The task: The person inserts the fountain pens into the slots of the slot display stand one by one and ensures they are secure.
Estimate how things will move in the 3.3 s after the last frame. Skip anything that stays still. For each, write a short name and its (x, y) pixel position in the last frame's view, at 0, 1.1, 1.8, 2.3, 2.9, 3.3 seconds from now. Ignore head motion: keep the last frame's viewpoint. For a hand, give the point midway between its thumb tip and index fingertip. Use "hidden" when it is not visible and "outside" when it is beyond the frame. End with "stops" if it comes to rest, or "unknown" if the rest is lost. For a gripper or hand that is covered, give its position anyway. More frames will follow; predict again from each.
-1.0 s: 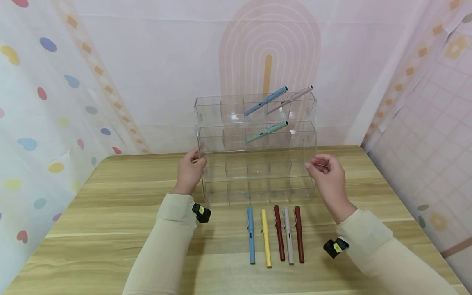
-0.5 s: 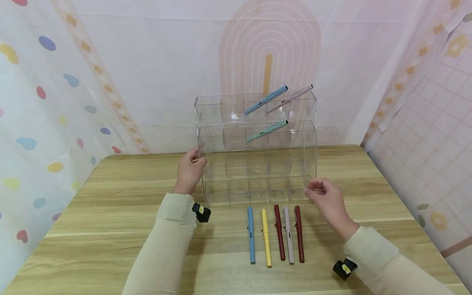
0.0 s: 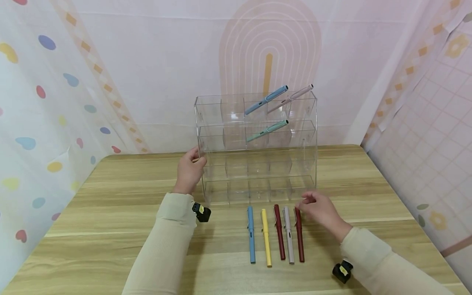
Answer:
dark red fountain pen: (299, 234) (300, 233) (303, 233) (306, 228) (305, 201) (305, 176)
right hand: (288, 201) (283, 209) (285, 209) (289, 201) (297, 175) (306, 154)

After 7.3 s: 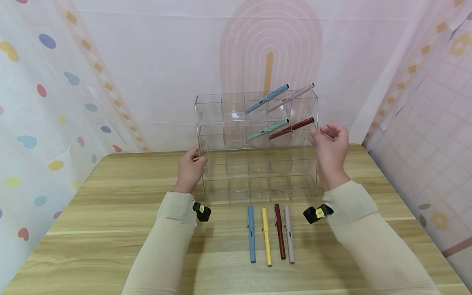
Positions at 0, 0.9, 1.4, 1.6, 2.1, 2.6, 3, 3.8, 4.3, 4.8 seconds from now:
pale lilac fountain pen: (289, 234) (289, 234) (289, 234) (289, 234) (289, 234) (289, 233) (290, 234) (294, 227) (293, 208) (293, 184)
right hand: (307, 128) (288, 185) (278, 202) (276, 206) (272, 210) (272, 211) (273, 211) (281, 200) (287, 181) (294, 164)

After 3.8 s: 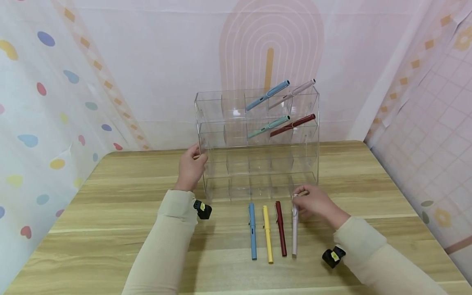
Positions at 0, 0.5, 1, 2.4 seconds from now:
pale lilac fountain pen: (295, 225) (294, 206) (294, 182) (284, 147)
right hand: (282, 198) (288, 179) (295, 162) (293, 139)

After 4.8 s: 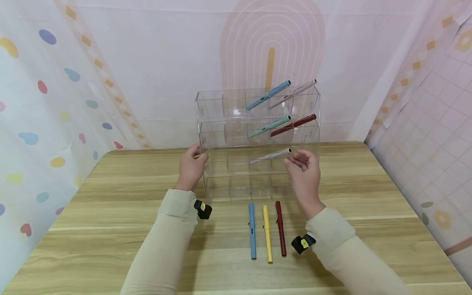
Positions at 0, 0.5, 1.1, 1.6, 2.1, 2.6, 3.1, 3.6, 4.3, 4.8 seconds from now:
dark red fountain pen: (281, 229) (281, 229) (281, 229) (281, 229) (281, 228) (283, 230) (284, 229) (287, 220) (301, 190) (310, 170)
right hand: (279, 157) (277, 181) (270, 197) (265, 203) (263, 206) (263, 207) (267, 203) (274, 194) (298, 167) (313, 151)

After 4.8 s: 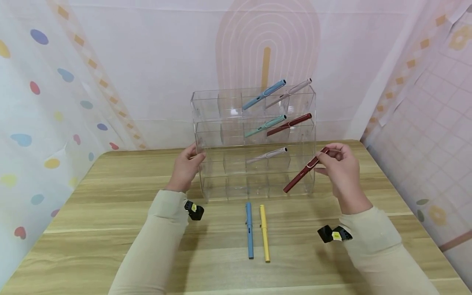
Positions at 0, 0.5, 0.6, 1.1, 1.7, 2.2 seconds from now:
dark red fountain pen: (306, 170) (314, 148) (314, 146) (307, 144) (296, 148) (291, 151)
right hand: (309, 150) (322, 136) (323, 135) (313, 135) (299, 141) (294, 144)

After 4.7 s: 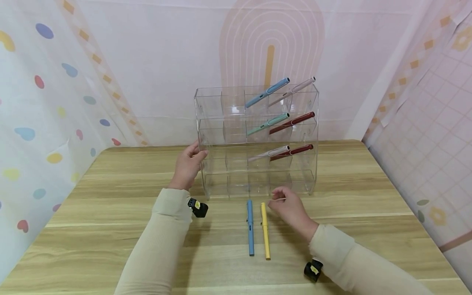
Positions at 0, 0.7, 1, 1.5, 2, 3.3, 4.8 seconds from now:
yellow fountain pen: (265, 231) (265, 231) (266, 231) (268, 232) (270, 231) (278, 187) (272, 175)
right hand: (259, 198) (251, 205) (248, 207) (249, 211) (251, 208) (281, 169) (278, 170)

